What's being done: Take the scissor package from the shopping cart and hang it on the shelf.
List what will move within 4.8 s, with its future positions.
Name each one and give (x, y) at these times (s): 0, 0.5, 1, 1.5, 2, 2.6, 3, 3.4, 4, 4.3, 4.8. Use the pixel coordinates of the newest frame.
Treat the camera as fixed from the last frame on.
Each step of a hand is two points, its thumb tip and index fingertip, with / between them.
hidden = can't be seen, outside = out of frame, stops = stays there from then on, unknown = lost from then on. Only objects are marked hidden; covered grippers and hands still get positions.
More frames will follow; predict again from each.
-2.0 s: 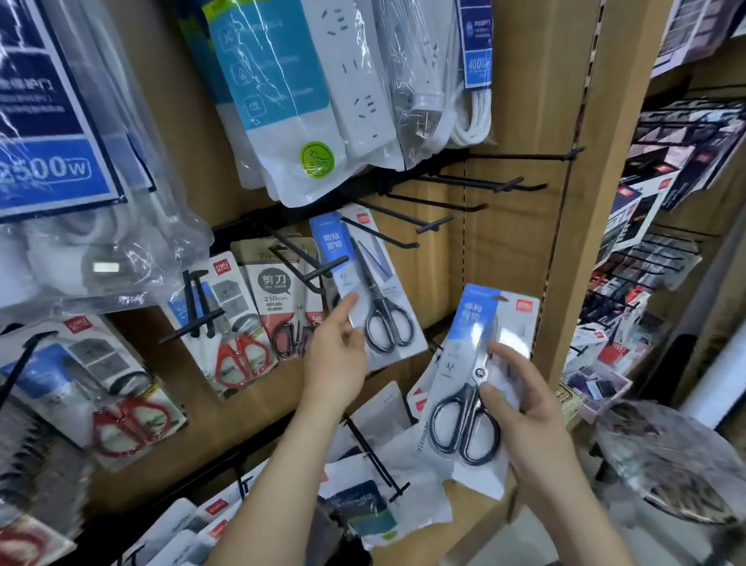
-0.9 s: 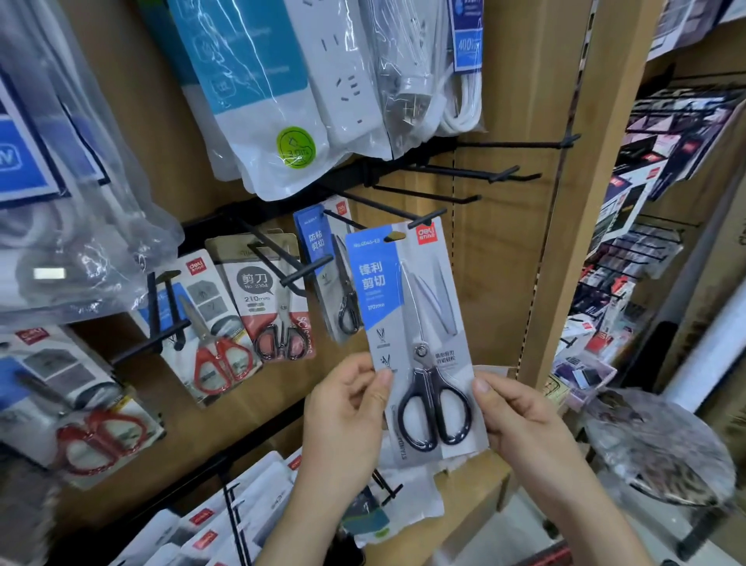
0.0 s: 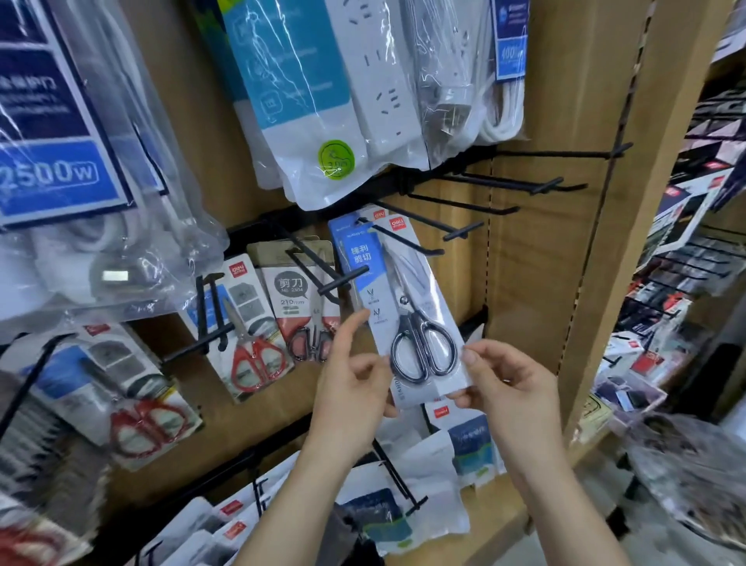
black scissors in blue-white pack: (406, 309) (370, 264) stops
left hand: (385, 355)/(371, 305) (379, 370)/(367, 317) outside outside outside outside outside outside outside outside outside
right hand: (468, 353)/(460, 350) (536, 420)/(523, 408) outside outside outside outside outside outside outside outside outside

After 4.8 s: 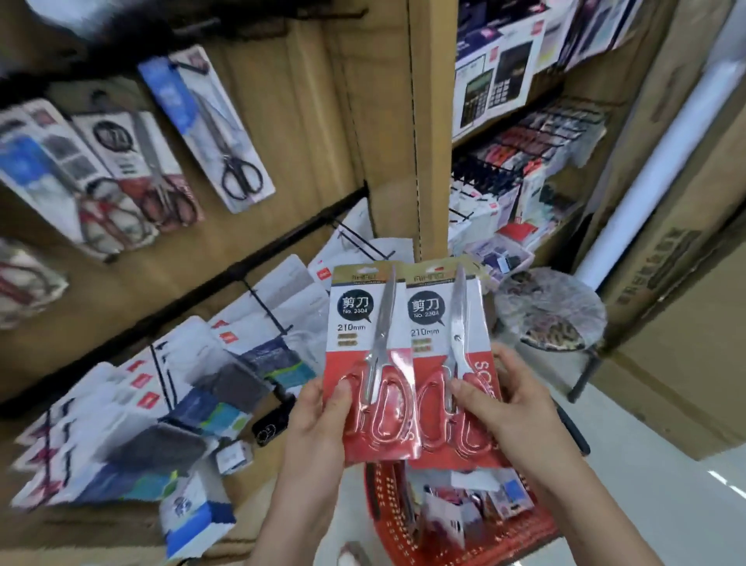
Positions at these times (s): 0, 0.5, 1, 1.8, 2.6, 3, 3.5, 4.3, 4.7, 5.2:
red scissors in red-white-gold pack: (371, 362) outside outside outside outside outside stops
red scissors in red-white-gold pack: (450, 364) (202, 346) outside (86, 226) (145, 211) (127, 201) (77, 209) outside outside (29, 187)
black scissors in blue-white pack: (383, 384) (263, 458) (104, 425) (192, 348) (182, 190) (146, 180) (214, 246) (254, 234) (263, 240) (273, 220)
left hand: (350, 383)/(359, 377) (160, 343)/(183, 354) (2, 301)/(22, 290) (62, 264)/(86, 255) (95, 217)/(108, 218) (107, 228)/(103, 217) (145, 266)/(156, 272) (47, 277)/(46, 275) (88, 272)/(80, 272) (108, 258)/(124, 263)
right hand: (450, 385)/(459, 345) (291, 345)/(283, 340) (105, 349)/(137, 317) (179, 286)/(190, 260) (233, 256)/(229, 238) (195, 253)/(227, 182) (206, 208)/(191, 199) (275, 236)/(276, 211) (273, 234)/(286, 210) (286, 226)/(281, 209)

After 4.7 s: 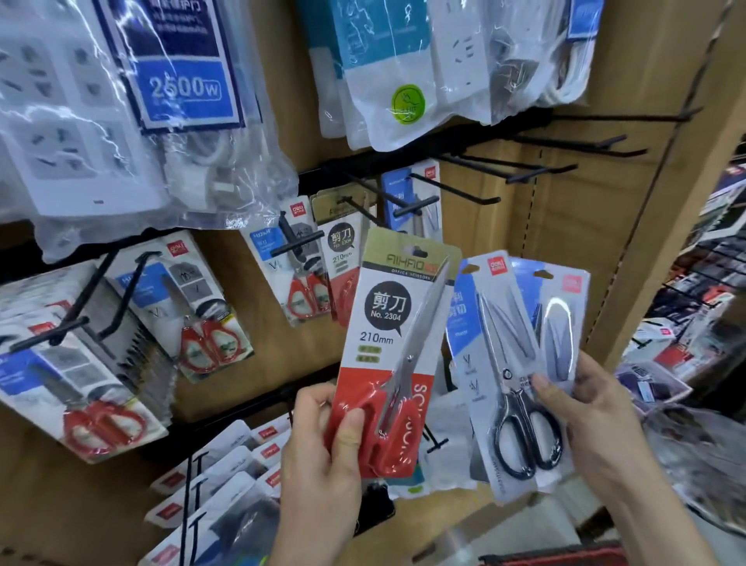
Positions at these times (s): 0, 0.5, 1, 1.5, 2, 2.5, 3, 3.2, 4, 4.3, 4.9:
red scissors in red-white-gold pack: (392, 352) (403, 342) (387, 339) (377, 300) (355, 263) (364, 246) stops
black scissors in blue-white pack: (501, 376) (524, 360) (453, 378) (480, 376) (438, 364) (394, 361) (397, 367) (417, 378) (399, 394) (446, 361) (422, 336)
black non-stick scissors in blue-white pack: (555, 344) (592, 353) (506, 377) (530, 355) (491, 338) (450, 328) (560, 310) (562, 302) (540, 272) (521, 243) (466, 216)
left hand: (361, 398)/(361, 400) (381, 386)/(378, 384) (370, 399)/(397, 403) (349, 345)/(361, 376) (340, 315)/(336, 318) (398, 386)/(398, 369) (393, 403)/(398, 376) (414, 417)/(407, 382) (408, 435)/(391, 393) (443, 387)/(436, 355) (410, 339)/(413, 326)
right hand: (530, 380)/(525, 344) (550, 376)/(532, 348) (480, 385)/(468, 357) (507, 384)/(504, 359) (469, 370)/(466, 349) (460, 367)/(444, 350) (539, 372)/(529, 368) (547, 360)/(531, 345) (539, 300)/(541, 288) (512, 317)/(499, 294) (477, 288)/(481, 263)

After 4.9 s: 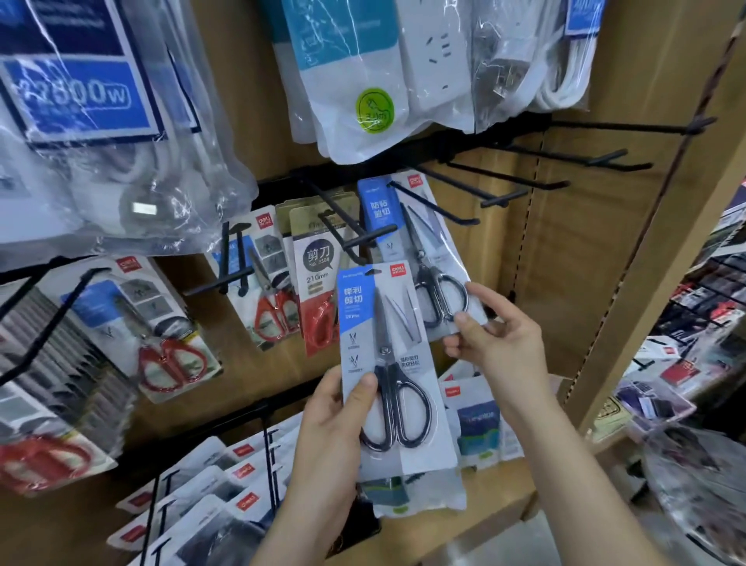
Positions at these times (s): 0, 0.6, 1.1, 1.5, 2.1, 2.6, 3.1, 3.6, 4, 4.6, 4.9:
black scissors in blue-white pack: (390, 371) (442, 347) (479, 342) (480, 342) (462, 317) (417, 261) (402, 245) stops
black non-stick scissors in blue-white pack: (422, 254) (423, 212) (423, 212) (423, 212) (423, 212) hidden hidden hidden hidden hidden hidden
left hand: (375, 375)/(382, 358) (414, 356)/(435, 365) (434, 244)/(449, 261) (433, 237)/(451, 251) (435, 350)/(431, 377) (394, 287)/(393, 311) (418, 398)/(441, 386) outside outside outside outside
right hand: (457, 314)/(463, 285) (479, 426)/(452, 427) (521, 418)/(497, 419) (532, 403)/(506, 414) (525, 381)/(522, 380) (495, 394)/(494, 363) (658, 551)/(638, 529) outside outside outside outside

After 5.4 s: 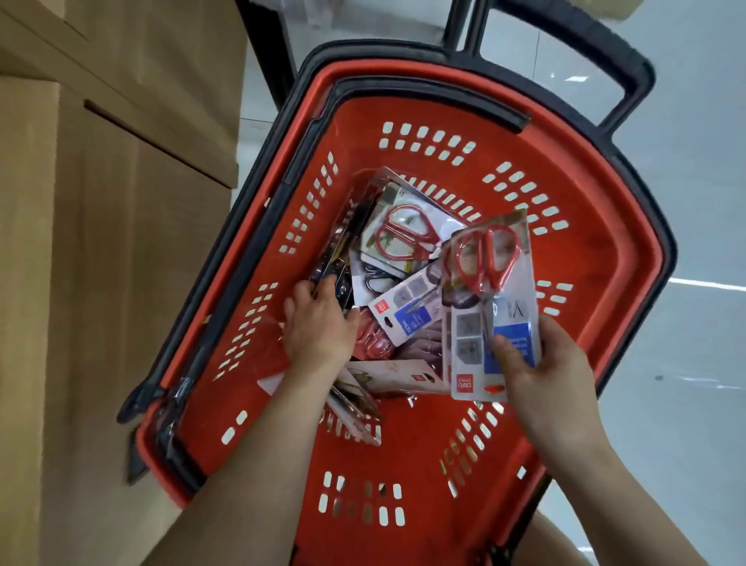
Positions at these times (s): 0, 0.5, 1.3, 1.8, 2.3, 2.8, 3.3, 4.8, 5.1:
red scissors in white HOME pack: (490, 306) (516, 322) hidden hidden hidden hidden hidden hidden hidden
left hand: (355, 307)/(331, 275) (400, 299)/(395, 293) unknown
right hand: (496, 330)/(501, 317) (544, 356)/(542, 321) unknown

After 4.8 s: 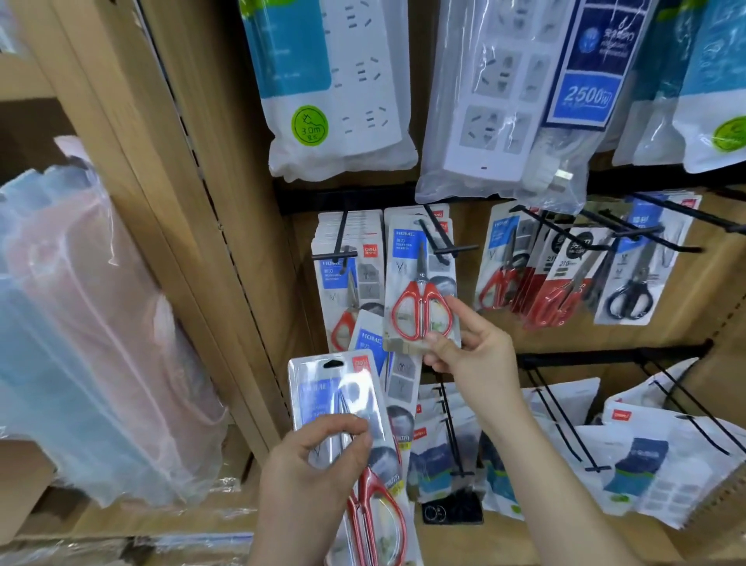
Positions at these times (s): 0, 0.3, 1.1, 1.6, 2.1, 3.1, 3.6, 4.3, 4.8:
red scissors in white HOME pack: (422, 284) (425, 274) (416, 227) stops
red scissors in white HOME pack: (387, 368) (386, 379) (461, 386) (443, 349) (439, 338) (450, 366) (447, 368) (441, 342) (432, 307)
red scissors in white HOME pack: (350, 461) (336, 466) (347, 453) (398, 459) (392, 443) (375, 399) (376, 390) (379, 369) (383, 402)
left hand: (372, 438)/(367, 428) (361, 461)/(357, 446) (355, 423)/(368, 421) (401, 399)/(424, 402) (394, 386)/(419, 401) (416, 323)/(412, 352) (410, 327)/(408, 357) (410, 307)/(403, 341) (403, 340)/(387, 382)
right hand: (430, 333)/(450, 290) (435, 327)/(446, 290) (492, 389)/(478, 368) (473, 354)/(460, 335) (471, 418)/(448, 418) (510, 466)/(485, 484) (456, 258)/(449, 251) (464, 338)/(442, 358) (463, 341)/(444, 355)

